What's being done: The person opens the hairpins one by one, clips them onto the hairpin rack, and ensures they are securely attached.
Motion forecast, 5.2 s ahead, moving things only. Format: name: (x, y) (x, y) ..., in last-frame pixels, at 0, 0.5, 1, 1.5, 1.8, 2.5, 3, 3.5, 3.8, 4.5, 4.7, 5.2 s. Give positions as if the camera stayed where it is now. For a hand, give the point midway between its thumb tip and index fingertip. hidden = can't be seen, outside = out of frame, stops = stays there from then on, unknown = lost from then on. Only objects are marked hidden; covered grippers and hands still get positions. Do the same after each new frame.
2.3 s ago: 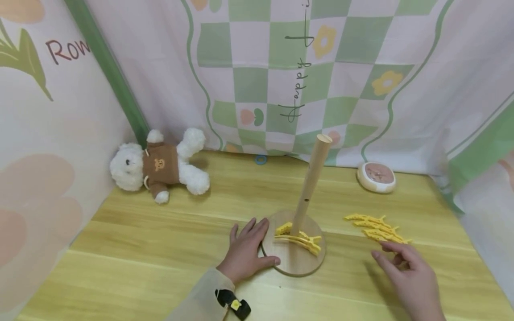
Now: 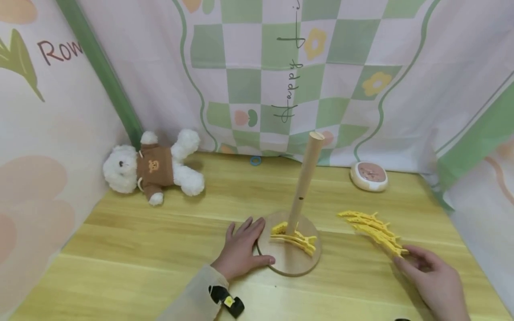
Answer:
yellow hairpin: (380, 239) (370, 237) (358, 237) (348, 237) (340, 237) (324, 236) (317, 235) (313, 234) (311, 234) (307, 232) stops
right hand: (410, 254) (397, 246) (385, 247) (375, 249) (367, 250) (350, 250) (344, 249) (341, 248) (340, 247) (335, 246) stops

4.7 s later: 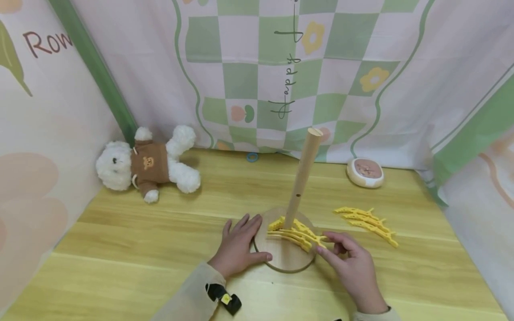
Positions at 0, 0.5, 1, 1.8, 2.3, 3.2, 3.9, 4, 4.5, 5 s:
yellow hairpin: (302, 229) (301, 230) (301, 230) (299, 230) (297, 230) (296, 230) (294, 229) stops
right hand: (329, 243) (329, 242) (328, 242) (327, 241) (325, 240) (323, 239) (321, 238) stops

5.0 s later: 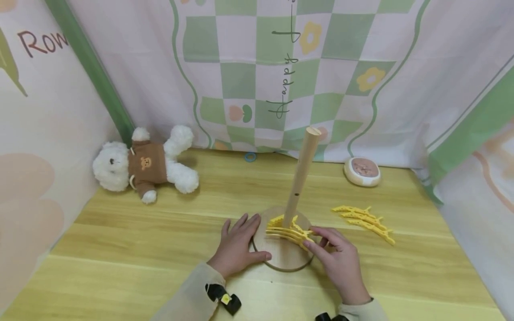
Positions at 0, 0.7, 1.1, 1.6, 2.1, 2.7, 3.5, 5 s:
right hand: (317, 236) (315, 236) (315, 235) (315, 234) (320, 231) (333, 231) (361, 231) (399, 232)

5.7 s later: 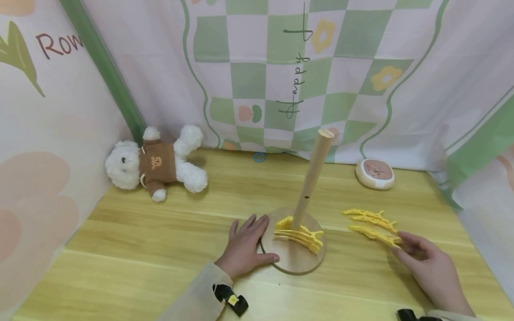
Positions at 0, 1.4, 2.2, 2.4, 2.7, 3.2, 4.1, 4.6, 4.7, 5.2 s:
yellow hairpin: (375, 235) (334, 231) (322, 229) (319, 230) (315, 230) (310, 229) (306, 228) (304, 228) (304, 228) (299, 227)
right hand: (405, 242) (365, 245) (351, 243) (350, 243) (347, 243) (343, 241) (339, 240) (336, 238) (336, 238) (331, 237)

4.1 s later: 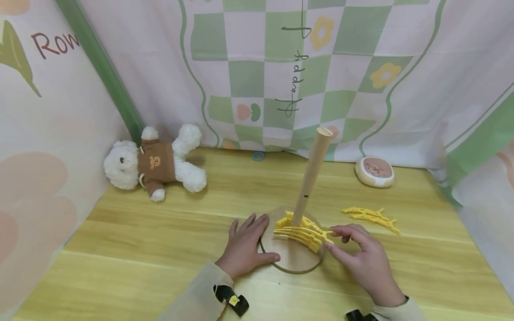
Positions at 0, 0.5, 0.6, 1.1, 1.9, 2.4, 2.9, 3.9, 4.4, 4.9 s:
right hand: (339, 239) (336, 237) (336, 237) (330, 236) (328, 233) (347, 224) (373, 214) (406, 221) (401, 228) (398, 223)

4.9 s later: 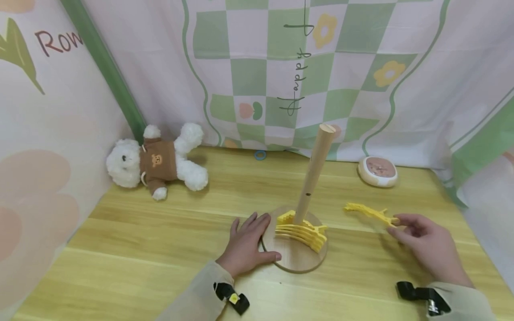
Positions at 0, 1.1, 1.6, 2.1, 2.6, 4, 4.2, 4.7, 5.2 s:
yellow hairpin: (372, 213) (339, 217) (331, 220) (324, 222) (321, 222) (312, 221) (309, 220) (307, 222) (304, 222)
right hand: (401, 223) (369, 229) (361, 233) (354, 234) (350, 234) (343, 230) (341, 230) (338, 230) (336, 229)

